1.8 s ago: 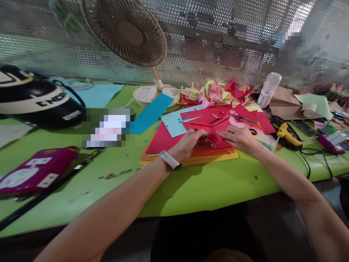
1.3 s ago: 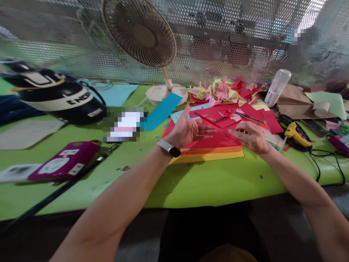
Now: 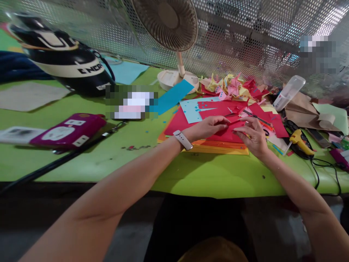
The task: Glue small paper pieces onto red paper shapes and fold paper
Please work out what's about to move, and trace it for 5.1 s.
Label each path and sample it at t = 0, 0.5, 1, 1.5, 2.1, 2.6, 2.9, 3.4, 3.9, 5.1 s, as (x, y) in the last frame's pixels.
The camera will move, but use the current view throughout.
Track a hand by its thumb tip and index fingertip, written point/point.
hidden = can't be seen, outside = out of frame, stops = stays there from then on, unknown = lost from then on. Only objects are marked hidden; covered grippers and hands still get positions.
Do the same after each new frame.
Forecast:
folded red paper shape: (231, 130) (234, 126) (234, 127) (234, 129) (232, 131) (234, 128) (234, 129) (234, 128) (232, 133) (224, 143)
left hand: (229, 127)/(231, 126) (230, 123)/(233, 120) (231, 125)/(235, 121) (233, 125)/(235, 123) (234, 128)/(235, 124) (233, 124)/(232, 117) (233, 124)/(234, 117) (232, 124)/(233, 119) (230, 129)/(231, 126) (216, 143)/(220, 140)
right hand: (236, 132)/(233, 131) (236, 127)/(237, 128) (237, 126)/(237, 130) (237, 128)/(239, 133) (234, 130)/(236, 132) (241, 122)/(245, 123) (238, 125)/(240, 131) (237, 125)/(241, 129) (232, 130)/(235, 133) (229, 140)/(231, 142)

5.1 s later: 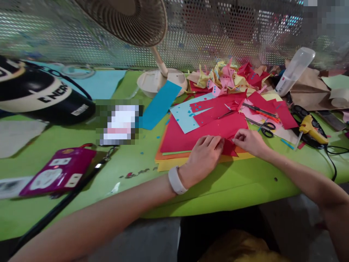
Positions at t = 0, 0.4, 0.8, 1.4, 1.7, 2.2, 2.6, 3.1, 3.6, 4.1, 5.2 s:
left hand: (219, 148)/(223, 143) (216, 150)/(224, 143) (217, 152)/(225, 144) (219, 153)/(226, 145) (219, 153)/(226, 145) (222, 152)/(227, 144) (224, 152)/(228, 143) (230, 159)/(229, 145) (231, 162)/(230, 146) (230, 162)/(232, 147) (231, 163)/(230, 149)
right hand: (233, 141)/(236, 142) (232, 139)/(234, 141) (232, 138)/(235, 141) (232, 137)/(236, 140) (231, 136)/(236, 140) (231, 137)/(235, 139) (231, 136)/(234, 138) (231, 137)/(234, 139) (232, 136)/(237, 135) (234, 141)/(241, 142) (237, 141)/(241, 142)

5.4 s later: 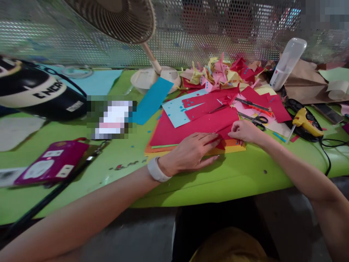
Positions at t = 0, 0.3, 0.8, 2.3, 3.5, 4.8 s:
left hand: (217, 156)/(221, 143) (207, 145)/(215, 136) (200, 139)/(216, 129) (205, 142)/(215, 129) (210, 147)/(215, 142) (208, 147)/(215, 138)
right hand: (230, 135)/(233, 136) (229, 137)/(234, 137) (223, 144)/(233, 143) (220, 139)/(221, 141) (223, 140)/(223, 140) (223, 139)/(222, 138)

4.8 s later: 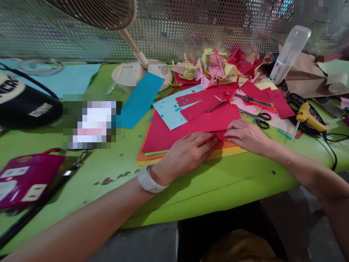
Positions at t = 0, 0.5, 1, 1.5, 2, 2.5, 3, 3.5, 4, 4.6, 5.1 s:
left hand: (211, 149)/(217, 139) (209, 151)/(219, 140) (209, 149)/(219, 139) (211, 149)/(218, 139) (211, 149)/(218, 138) (211, 149)/(219, 139) (212, 149)/(218, 140) (214, 148)/(217, 140) (214, 148)/(221, 139) (213, 142)/(213, 140) (227, 143)/(212, 150)

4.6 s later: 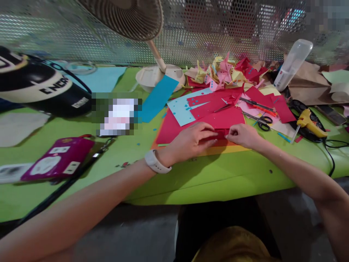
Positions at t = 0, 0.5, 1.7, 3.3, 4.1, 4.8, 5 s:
folded red paper shape: (221, 135) (223, 135) (222, 135) (221, 131) (227, 125) stops
left hand: (216, 139)/(216, 138) (229, 141)/(215, 147) (226, 142)/(211, 147) (221, 132)/(220, 134) (224, 124)/(226, 125) (228, 128)/(228, 127) (227, 128)/(227, 128)
right hand: (227, 136)/(230, 139) (227, 136)/(229, 138) (227, 136)/(230, 139) (229, 128)/(222, 129) (228, 124)/(227, 124) (228, 123)/(228, 126) (228, 126)/(226, 125)

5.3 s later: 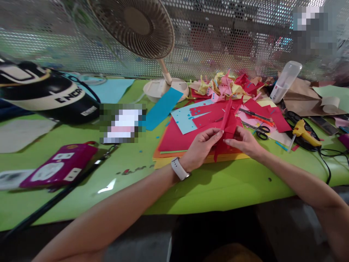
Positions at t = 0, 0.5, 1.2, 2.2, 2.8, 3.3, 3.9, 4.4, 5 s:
folded red paper shape: (226, 134) (227, 133) (230, 137) (223, 138) (224, 141) (224, 141) (228, 141) stops
left hand: (226, 134)/(225, 134) (227, 135)/(227, 136) (231, 140)/(226, 146) (225, 136)/(222, 138) (227, 138)/(221, 143) (227, 138)/(225, 140) (229, 141)/(227, 143) (232, 144)/(230, 146) (231, 144)/(231, 143)
right hand: (225, 141)/(223, 133) (221, 146)/(221, 141) (231, 129)/(234, 134) (234, 137)/(227, 130) (232, 141)/(226, 139) (230, 136)/(228, 138) (230, 135)/(230, 136) (230, 133)/(231, 135) (229, 135)/(230, 125)

